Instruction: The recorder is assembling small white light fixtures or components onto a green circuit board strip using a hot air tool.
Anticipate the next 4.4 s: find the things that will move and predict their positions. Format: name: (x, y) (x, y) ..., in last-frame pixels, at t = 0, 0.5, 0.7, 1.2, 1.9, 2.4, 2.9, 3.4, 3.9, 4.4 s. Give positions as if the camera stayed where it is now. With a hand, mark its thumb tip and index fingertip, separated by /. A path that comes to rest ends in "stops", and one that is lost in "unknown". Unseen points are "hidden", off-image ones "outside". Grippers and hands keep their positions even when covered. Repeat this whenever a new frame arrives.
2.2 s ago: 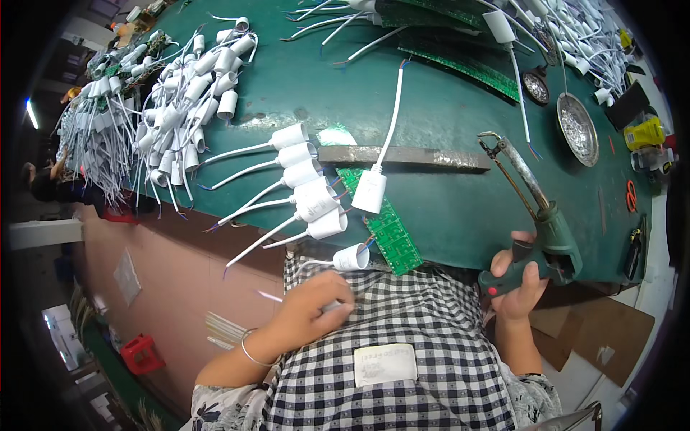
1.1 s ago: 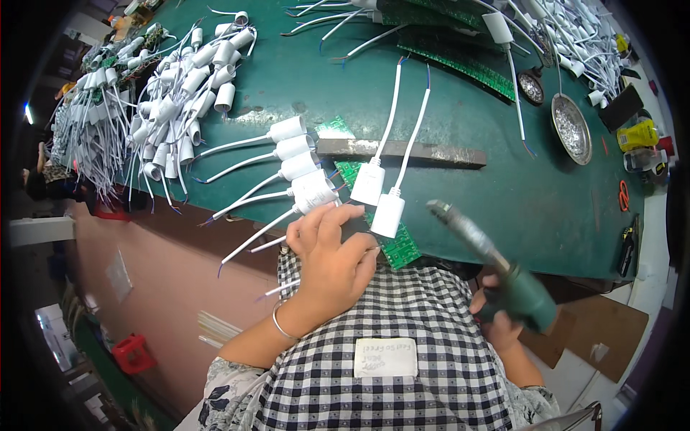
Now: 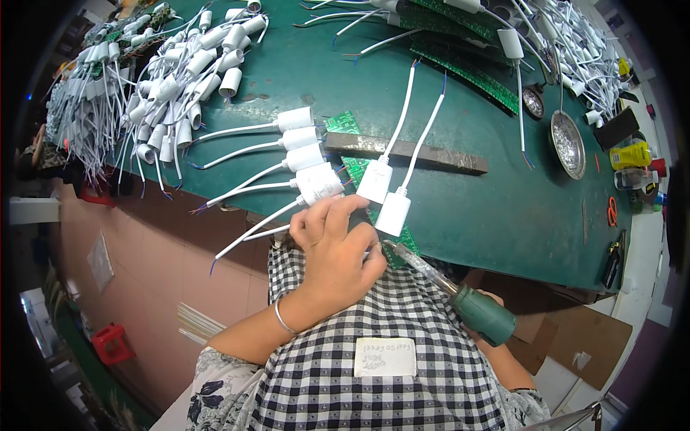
green soldering gun: (478, 310) (488, 315) (489, 314) (487, 312) (489, 310) (486, 309) (497, 314) (511, 302) (527, 267) (526, 271)
left hand: (370, 251)/(369, 249) (370, 250)/(365, 249) (370, 250)/(365, 249) (360, 266)/(362, 256) (371, 258)/(369, 255) (371, 255)/(369, 253) (371, 256)/(370, 254) (372, 255)/(368, 254) (228, 107)/(224, 99) (241, 59)/(233, 46)
right hand: (457, 325)/(459, 301) (460, 324)/(462, 297) (463, 324)/(465, 296) (465, 326)/(463, 299) (457, 324)/(461, 306) (459, 322)/(461, 304) (462, 326)/(463, 303) (481, 318)/(474, 285) (515, 288)/(510, 255) (511, 290)/(508, 260)

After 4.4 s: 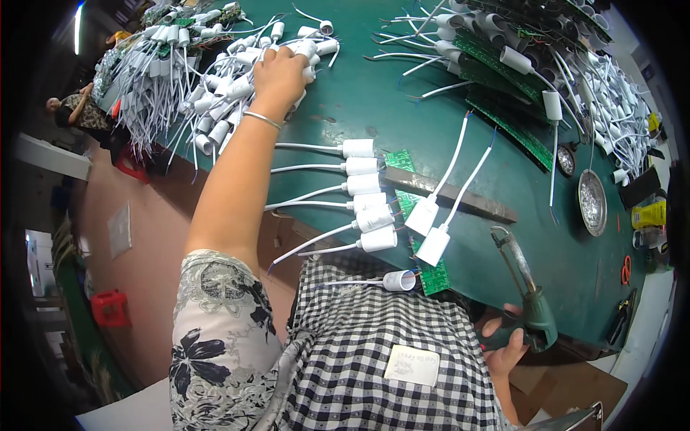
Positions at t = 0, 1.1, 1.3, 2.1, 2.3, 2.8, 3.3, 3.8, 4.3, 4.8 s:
green soldering gun: (536, 316) (528, 321) (517, 339) (504, 346) (500, 352) (494, 349) (506, 351) (502, 348) (494, 353) (492, 353)
white lamp socket with wire: (302, 67) (401, 278) (400, 277) (396, 277) (399, 285) stops
left hand: (308, 77)/(302, 63) (398, 288)/(405, 284) (407, 286)/(413, 280) (401, 284)/(407, 279) (404, 285)/(409, 280) (402, 287)/(408, 282) (402, 285)/(407, 281) (404, 288)/(409, 286) stops
right hand: (519, 331)/(521, 304) (516, 333)/(505, 307) (495, 355)/(490, 323) (475, 362)/(486, 331) (470, 363)/(480, 343) (468, 360)/(475, 345) (474, 366)/(488, 334) (474, 363)/(487, 332) (468, 363)/(477, 345) (470, 360)/(476, 347)

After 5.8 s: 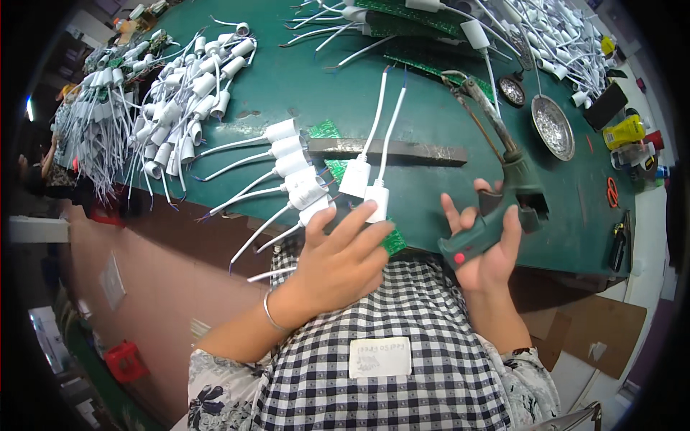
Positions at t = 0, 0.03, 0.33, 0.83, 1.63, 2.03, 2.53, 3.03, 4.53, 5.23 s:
green soldering gun: (520, 185) (519, 178) (507, 157) (500, 167) (523, 152) (538, 186) (539, 195) (529, 194) (538, 196) (541, 197)
green circuit board strip with sockets: (357, 190) (357, 190) (357, 190) (357, 190) (357, 190) (350, 189) (265, 269) hidden outside outside
dark metal bar: (390, 150) (390, 150) (390, 150) (398, 152) (407, 128) stops
green circuit board strip: (436, 72) (436, 72) (436, 72) (436, 72) (436, 72) (436, 72) (436, 72) (436, 72) (455, 74) (372, 180)
white lamp socket with wire: (376, 203) (376, 202) (363, 212) (342, 228) (342, 228) (339, 238) hidden hidden hidden hidden
left hand: (376, 262)/(372, 258) (379, 263)/(375, 256) (396, 216)/(387, 175) (312, 177)/(313, 150) (357, 119)/(360, 94) (328, 164)/(325, 131) (232, 247)/(217, 211) unknown
right hand: (517, 211)/(497, 183) (515, 202)/(494, 175) (508, 170)/(490, 156) (502, 173)/(483, 158) (518, 165)/(502, 147) (531, 198)/(519, 176) (532, 202)/(520, 183) (535, 207)/(525, 188) stops

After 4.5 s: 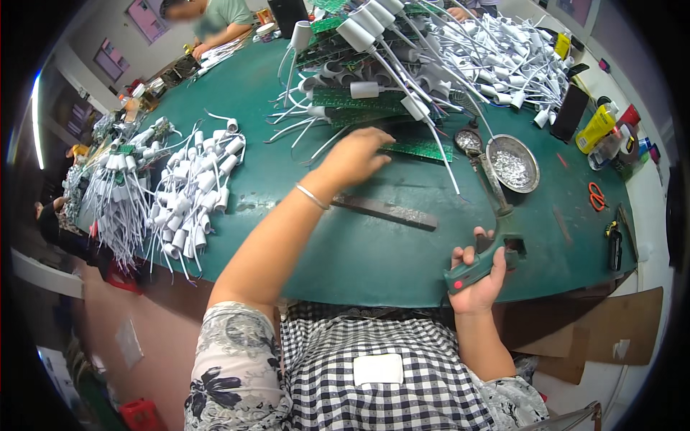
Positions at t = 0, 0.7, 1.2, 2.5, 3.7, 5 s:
green soldering gun: (507, 235) (509, 235) (511, 237) (514, 233) (517, 228) (535, 220)
dark metal bar: (384, 211) (384, 211) (384, 211) (394, 213) (385, 242) (385, 242)
green circuit board strip: (412, 148) (354, 253) stops
pile of white wired lamp sockets: (194, 192) (194, 192) (194, 192) (194, 192) (182, 189) (157, 212)
left hand: (384, 156)/(387, 136) (322, 245)/(351, 228) (361, 195)/(377, 171) (373, 213)/(383, 196) (194, 155)/(179, 146) (214, 147)/(206, 128)
right hand: (504, 248)/(492, 231) (506, 250)/(493, 233) (510, 252)/(497, 235) (514, 247)/(500, 229) (513, 246)/(499, 227) (515, 251)/(509, 235)

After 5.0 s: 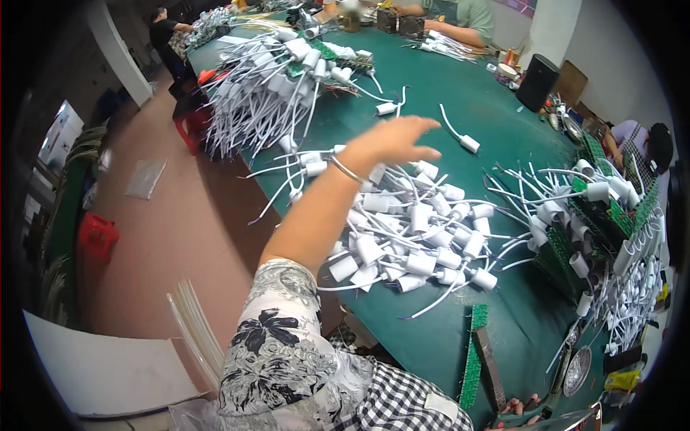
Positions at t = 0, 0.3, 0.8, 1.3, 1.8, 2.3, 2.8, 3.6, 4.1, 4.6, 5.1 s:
green soldering gun: (550, 404) (543, 404) (542, 403) (545, 403) (543, 410) outside outside stops
white lamp socket with wire: hidden hidden hidden (375, 257) (456, 381) (460, 402) (459, 404) (457, 404) (457, 404) (455, 403) (459, 400)
left hand: (429, 155)/(429, 124) (289, 155)/(299, 147) (347, 172)/(345, 165) (357, 248)/(384, 234) (431, 379)/(443, 365) (439, 394)/(444, 393) (440, 397)/(443, 396) (436, 397)/(440, 398) (436, 397)/(441, 397) (434, 399)/(441, 397) (441, 395)/(442, 394)
right hand: (523, 413)/(528, 399) (527, 405)/(533, 394) (538, 414)/(540, 393) (537, 411)/(539, 392) (531, 420)/(536, 399) outside outside outside outside stops

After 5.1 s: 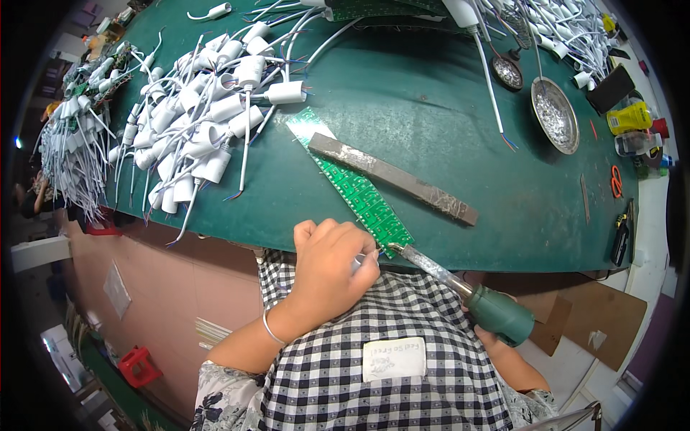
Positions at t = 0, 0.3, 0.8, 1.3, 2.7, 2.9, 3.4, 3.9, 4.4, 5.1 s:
green soldering gun: (495, 311) (494, 311) (489, 317) (497, 313) (510, 277) (503, 286) (491, 303) (487, 303) (491, 304) (492, 301)
white lamp socket with wire: (357, 261) (357, 259) (361, 259) hidden (373, 266) stops
white lamp socket with wire: hidden hidden hidden hidden (333, 203) (343, 240) (351, 247) stops
right hand: (463, 324)/(468, 305) (462, 324)/(468, 304) (462, 328)/(464, 307) (467, 320)/(471, 298) (487, 297)/(480, 263) (480, 306)/(474, 269) (457, 318)/(463, 296) (456, 314)/(460, 297) (457, 316)/(461, 297) (456, 309)/(460, 295)

